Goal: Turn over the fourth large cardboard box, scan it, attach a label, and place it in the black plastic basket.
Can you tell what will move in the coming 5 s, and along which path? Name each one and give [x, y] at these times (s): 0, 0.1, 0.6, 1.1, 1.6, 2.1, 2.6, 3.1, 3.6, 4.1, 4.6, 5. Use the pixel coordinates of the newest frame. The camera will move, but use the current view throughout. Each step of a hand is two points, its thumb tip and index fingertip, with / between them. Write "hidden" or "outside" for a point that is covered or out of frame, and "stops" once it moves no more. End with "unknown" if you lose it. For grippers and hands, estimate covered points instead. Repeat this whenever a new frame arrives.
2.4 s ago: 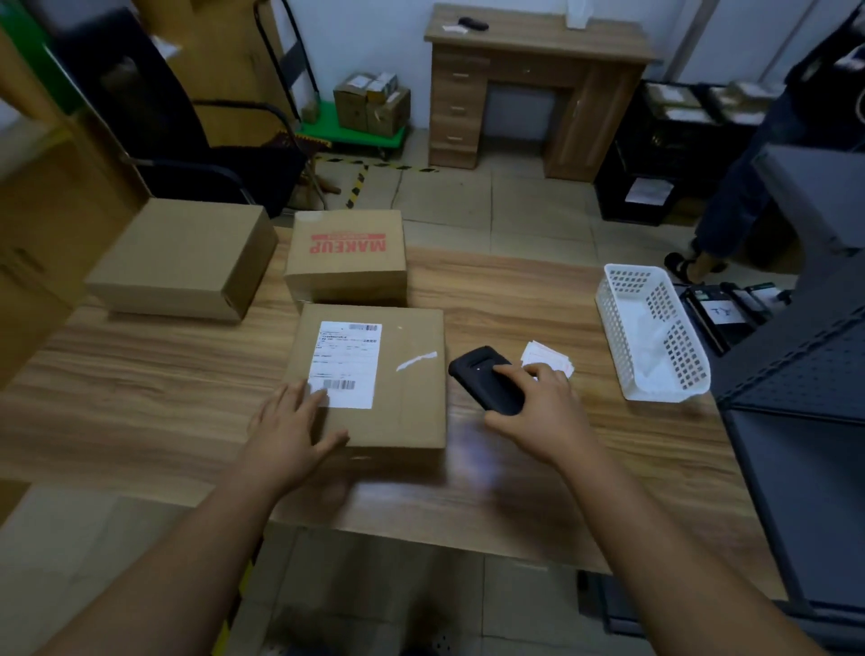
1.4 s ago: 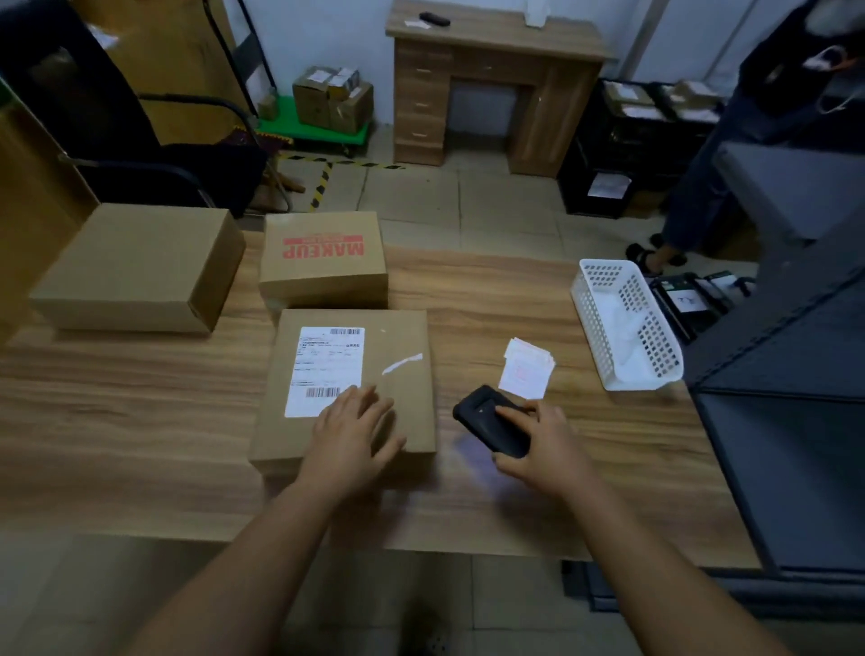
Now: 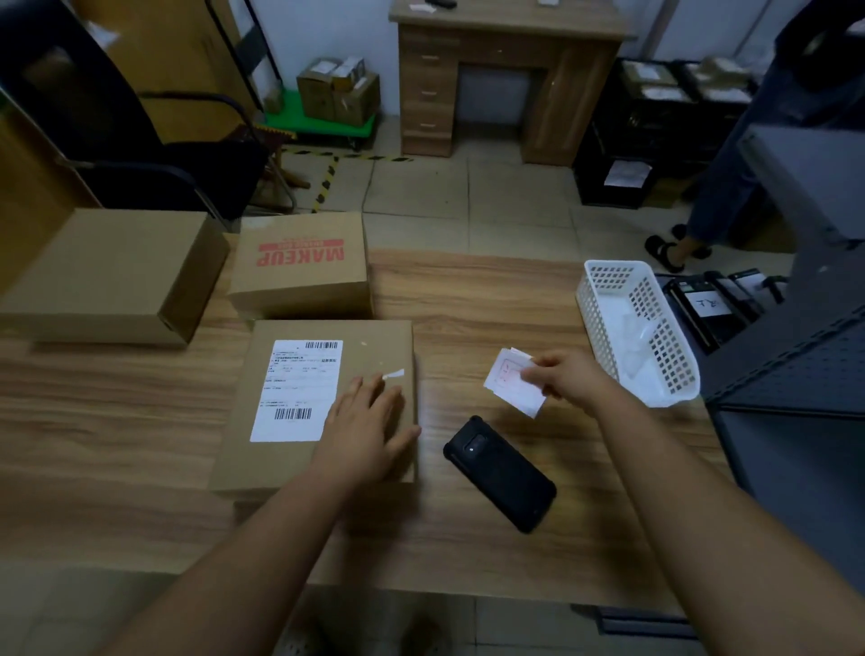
white sticker label with red stamp: [514, 377] [484, 379] [303, 344] [286, 297] [335, 268] [363, 248] [356, 272] [339, 271] [312, 267] [252, 222] [191, 181] [464, 239]
left hand: [422, 424]/[398, 384] [415, 399]/[393, 367] [305, 314]/[304, 346] [282, 264]/[297, 285] [366, 295]/[352, 250] [349, 286]/[364, 263] [373, 290]/[380, 247] [367, 275]/[378, 250] [333, 271]/[355, 256] [282, 259]/[295, 247] [227, 197]/[246, 212] [469, 253]/[482, 262]
right hand: [522, 375]/[521, 372] [491, 375]/[498, 377] [378, 354]/[382, 330] [356, 313]/[359, 312] [393, 292]/[396, 290] [406, 260]/[406, 253] [387, 264]/[389, 260] [396, 264]/[375, 264] [351, 277]/[343, 275] [293, 252]/[282, 261] [276, 225]/[283, 224] [492, 270]/[480, 273]

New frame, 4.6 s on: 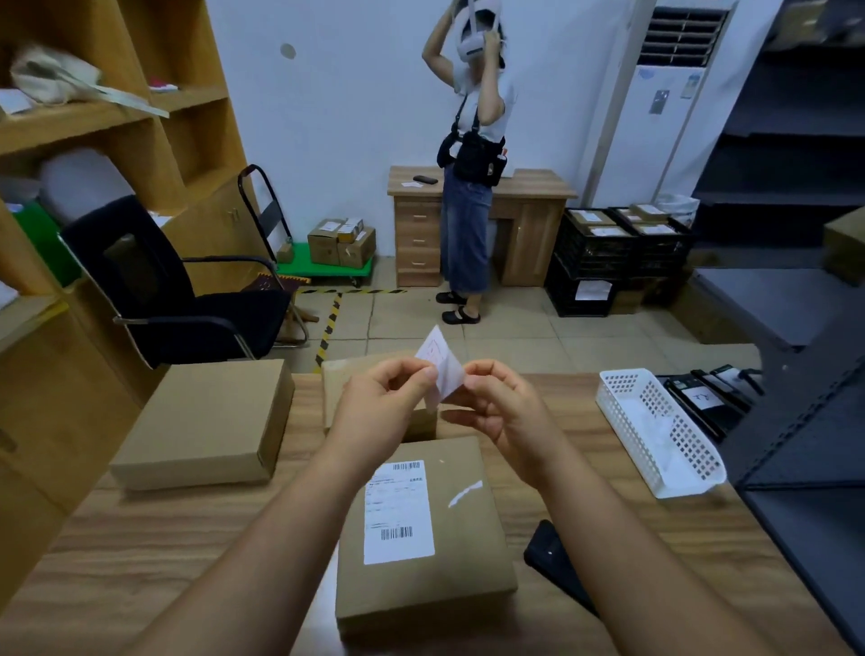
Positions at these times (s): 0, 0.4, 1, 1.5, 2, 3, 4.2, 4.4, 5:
flat cardboard box with shipping label: [422, 530] [422, 530] [422, 530] [422, 530] [422, 530] [422, 530] [417, 522] [424, 524] [475, 410]
white sticker label with red stamp: [437, 365] [567, 379] [637, 394] [615, 409] [525, 422] [448, 467] [452, 474] [453, 474] [521, 337]
left hand: [429, 367]/[439, 375] [565, 386]/[574, 390] [607, 389]/[616, 394] [585, 407]/[593, 412] [497, 417]/[485, 416] [400, 543]/[384, 522] [381, 586]/[332, 533] [389, 621]/[344, 549] [433, 563]/[355, 474]
right hand: [462, 382]/[457, 379] [580, 395]/[570, 397] [697, 420]/[689, 421] [649, 413]/[637, 404] [531, 425]/[524, 422] [460, 463]/[462, 464] [488, 569]/[507, 516] [481, 600]/[490, 525] [556, 525]/[577, 416]

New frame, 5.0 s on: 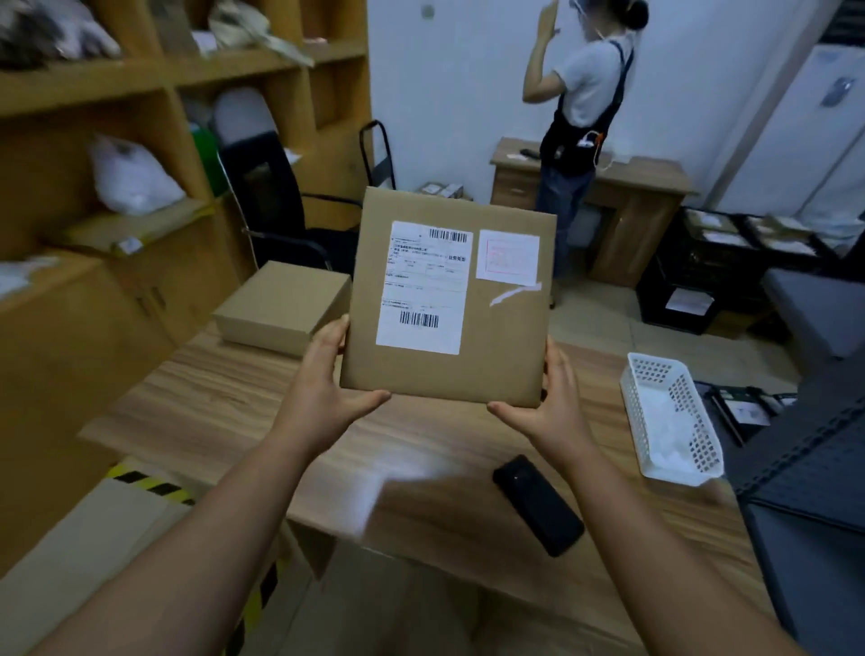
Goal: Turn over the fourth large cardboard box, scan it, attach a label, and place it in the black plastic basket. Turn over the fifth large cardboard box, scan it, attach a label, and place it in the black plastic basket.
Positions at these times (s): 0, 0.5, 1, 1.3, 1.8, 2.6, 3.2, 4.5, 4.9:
flat cardboard box with shipping label: [450, 300] [310, 263] outside hidden hidden hidden hidden hidden hidden
white sticker label with red stamp: [508, 257] [385, 190] outside hidden hidden hidden hidden hidden hidden
left hand: [387, 396]/[348, 316] [249, 400]/[169, 296] unknown
right hand: [491, 407]/[539, 333] [387, 390]/[450, 281] outside unknown

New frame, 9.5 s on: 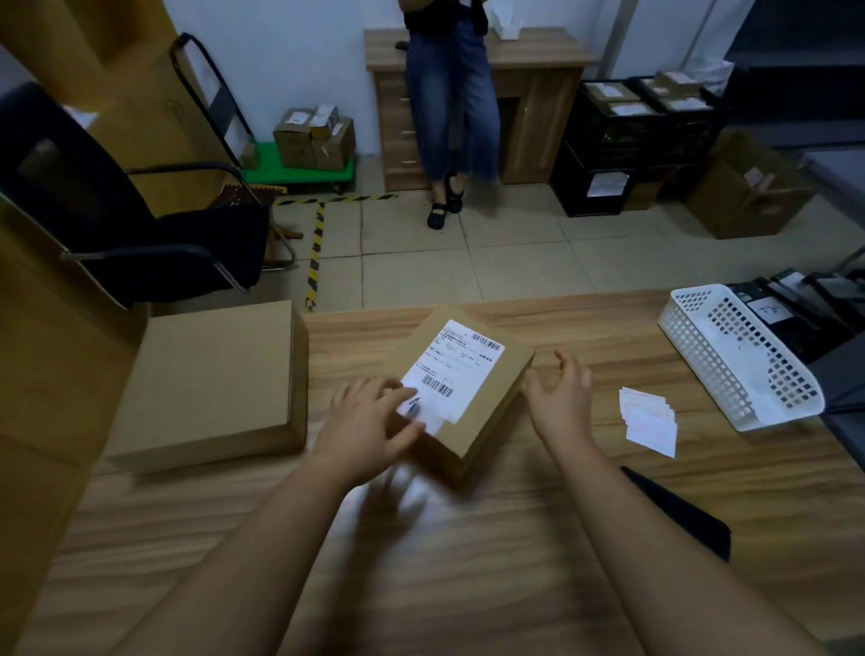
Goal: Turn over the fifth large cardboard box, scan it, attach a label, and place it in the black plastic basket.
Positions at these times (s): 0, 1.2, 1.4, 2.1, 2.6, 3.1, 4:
cardboard box printed MAKEUP: [453, 388] [510, 435] stops
black handheld scanner: [683, 514] [654, 514] [654, 513] [680, 451] [687, 470] [647, 501] [663, 515]
left hand: [421, 423]/[414, 393] [555, 473]/[518, 430] [549, 480]/[517, 432] [486, 490]/[464, 446] [473, 490]/[459, 452] [599, 457]/[553, 420] [581, 442]/[547, 403]
right hand: [530, 372]/[553, 353] [660, 548]/[653, 488] [664, 543]/[653, 491] [707, 490]/[671, 434] [706, 494]/[663, 446] [657, 536]/[642, 480] [675, 435]/[670, 409]

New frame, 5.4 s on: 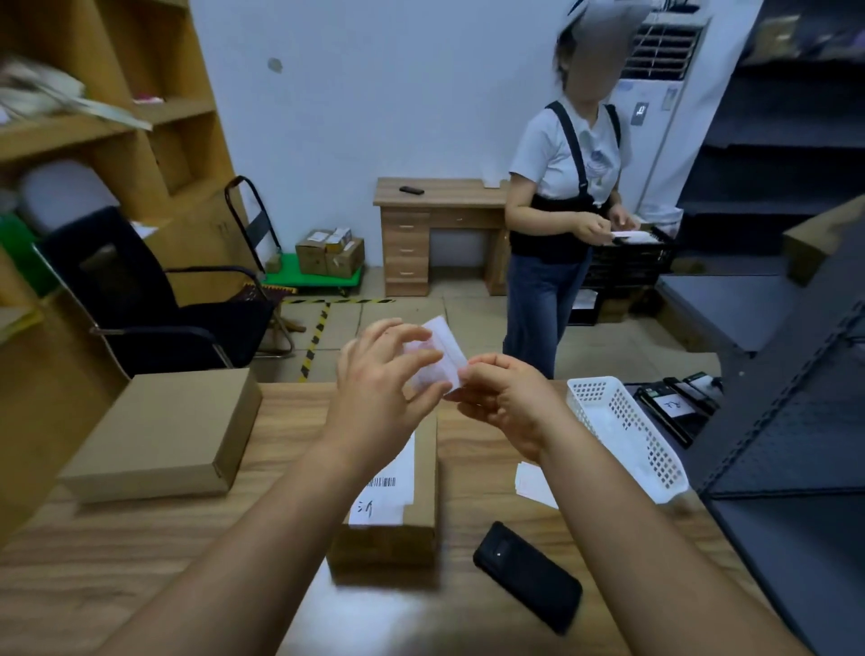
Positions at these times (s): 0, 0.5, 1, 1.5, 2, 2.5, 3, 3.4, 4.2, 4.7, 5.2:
white sticker label with red stamp: [437, 356] [442, 347] [465, 354] [445, 362] [432, 339] [570, 372] [572, 400] [556, 405] [390, 437] [414, 474] [390, 506]
translucent label backing sheet: hidden hidden hidden hidden [445, 339] [585, 376] [646, 438] [632, 431] hidden hidden hidden
left hand: [443, 379]/[436, 359] [456, 373]/[451, 341] [467, 362]/[478, 345] [447, 369]/[453, 354] [414, 329]/[423, 337] [570, 365]/[578, 371] [553, 388]/[564, 393] [537, 397]/[545, 400] [369, 440]/[361, 422] [342, 478]/[343, 458] [349, 502]/[351, 479]
right hand: [457, 376]/[460, 368] [463, 359]/[454, 355] [482, 365]/[458, 360] [455, 365]/[445, 368] [459, 347]/[449, 353] [582, 377]/[573, 378] [666, 436]/[658, 432] [618, 414]/[610, 407] [406, 438]/[399, 441] [432, 466]/[434, 470] [408, 492]/[412, 498]

